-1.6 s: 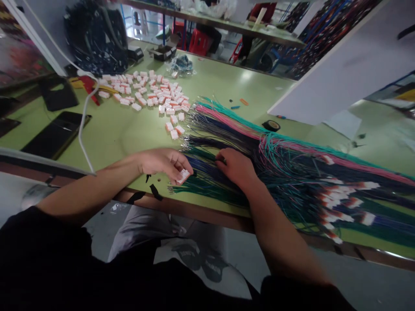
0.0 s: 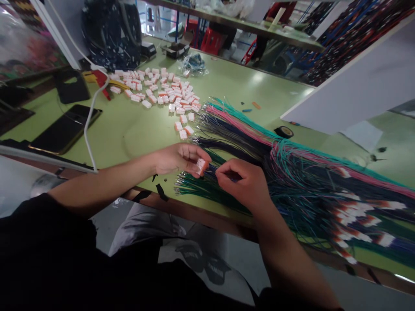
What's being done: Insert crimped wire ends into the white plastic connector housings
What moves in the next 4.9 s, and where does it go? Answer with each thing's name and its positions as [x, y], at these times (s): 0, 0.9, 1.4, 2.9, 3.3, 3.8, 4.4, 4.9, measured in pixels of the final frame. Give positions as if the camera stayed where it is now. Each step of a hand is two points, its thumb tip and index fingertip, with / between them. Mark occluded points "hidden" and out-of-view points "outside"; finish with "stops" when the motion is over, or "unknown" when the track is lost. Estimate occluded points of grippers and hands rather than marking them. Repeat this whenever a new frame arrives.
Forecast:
dark crimped wire: hidden hidden hidden [243, 140] [215, 161] [219, 167] stops
left hand: [201, 174]/[208, 161] [203, 174]/[210, 163] [202, 174]/[210, 164] [197, 171]/[206, 163] [199, 167]/[206, 159] [201, 168]/[208, 158] [203, 167]/[208, 155] [205, 166]/[210, 156]
right hand: [219, 173]/[218, 179] [216, 172]/[214, 181] [212, 171]/[208, 177] [241, 144]/[237, 139] [212, 161]/[203, 161] [214, 167]/[210, 173] [215, 163]/[214, 172] [213, 164]/[210, 169]

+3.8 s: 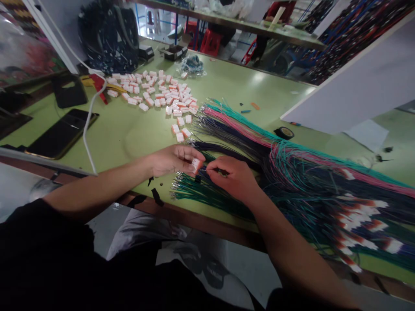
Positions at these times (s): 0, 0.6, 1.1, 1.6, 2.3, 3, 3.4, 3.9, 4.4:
right hand: [210, 171]/[206, 177] [211, 167]/[211, 175] [209, 168]/[206, 172] [220, 161]/[213, 161] [244, 147]/[242, 148] [242, 147]/[238, 141] [241, 149]/[235, 142] [237, 148]/[232, 143] [237, 144]/[231, 141]

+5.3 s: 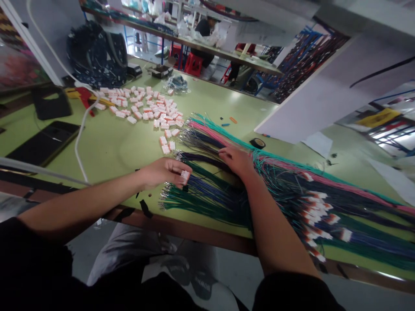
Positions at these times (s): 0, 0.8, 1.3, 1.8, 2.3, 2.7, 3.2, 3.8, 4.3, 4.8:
white plastic connector housing: [185, 176] [183, 171] [183, 170] [183, 170] [183, 169] [185, 169] [182, 165] stops
black crimped wire: [222, 153] [223, 149] [202, 167] [199, 170] [198, 170] [200, 170] hidden hidden hidden hidden
gray crimped wire: hidden hidden hidden hidden hidden hidden hidden [227, 146] [224, 143] [203, 155]
left hand: [186, 182]/[191, 172] [183, 175]/[188, 166] [183, 175]/[188, 164] [183, 175]/[188, 165] [184, 174]/[189, 164] [185, 175]/[190, 165] [184, 171]/[188, 161] stops
right hand: [222, 153]/[219, 152] [221, 152]/[218, 147] [197, 165]/[195, 170] [194, 168]/[193, 173] [192, 169]/[191, 174] [192, 169]/[192, 174] [209, 149]/[205, 152] [228, 149]/[224, 150] [223, 145]/[220, 145] [201, 157]/[200, 158]

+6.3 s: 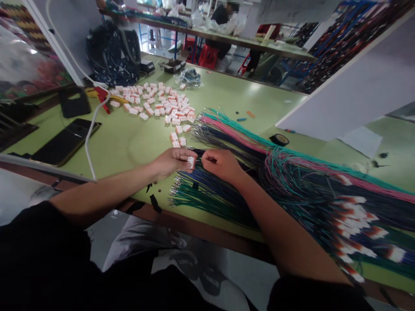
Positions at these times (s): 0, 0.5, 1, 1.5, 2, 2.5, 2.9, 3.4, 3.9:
pink crimped wire: hidden hidden hidden [259, 141] [285, 140] [285, 136] [217, 151] [219, 160] [217, 162]
right hand: [204, 162]/[205, 166] [197, 164]/[200, 170] [257, 144]/[252, 144] [258, 143]/[254, 144] [286, 130]/[277, 135] [285, 128]/[273, 131] [212, 151]/[209, 154] [206, 159]/[202, 162] [207, 162]/[204, 166]

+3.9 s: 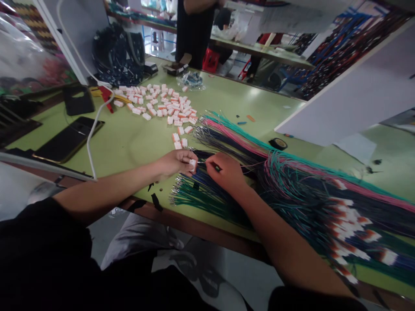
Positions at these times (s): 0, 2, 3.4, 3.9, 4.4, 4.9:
pink crimped wire: [218, 163] [232, 163] hidden hidden hidden hidden
teal crimped wire: hidden hidden hidden [239, 149] [244, 158] [244, 161]
right hand: [208, 163]/[205, 167] [260, 134]/[254, 135] unknown

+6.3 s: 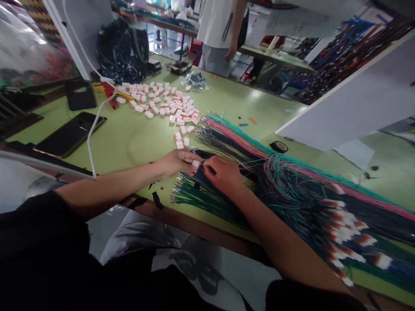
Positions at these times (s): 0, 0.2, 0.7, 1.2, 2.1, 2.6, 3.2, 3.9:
white plastic connector housing: [196, 165] [196, 166] [242, 145] [339, 168] [314, 174] [276, 160] [294, 161] [294, 161]
left hand: [197, 171]/[202, 163] [197, 171]/[202, 163] [202, 174]/[210, 157] [232, 185]/[244, 168] [282, 178]/[280, 176] [270, 171]/[265, 170] [266, 170]/[264, 167] [278, 168]/[273, 171]
right hand: [205, 164]/[202, 169] [205, 163]/[201, 167] [233, 155]/[233, 136] [304, 166]/[320, 161] [296, 168]/[298, 165] [279, 147]/[281, 150] [290, 178]/[282, 182] [278, 176]/[270, 172]

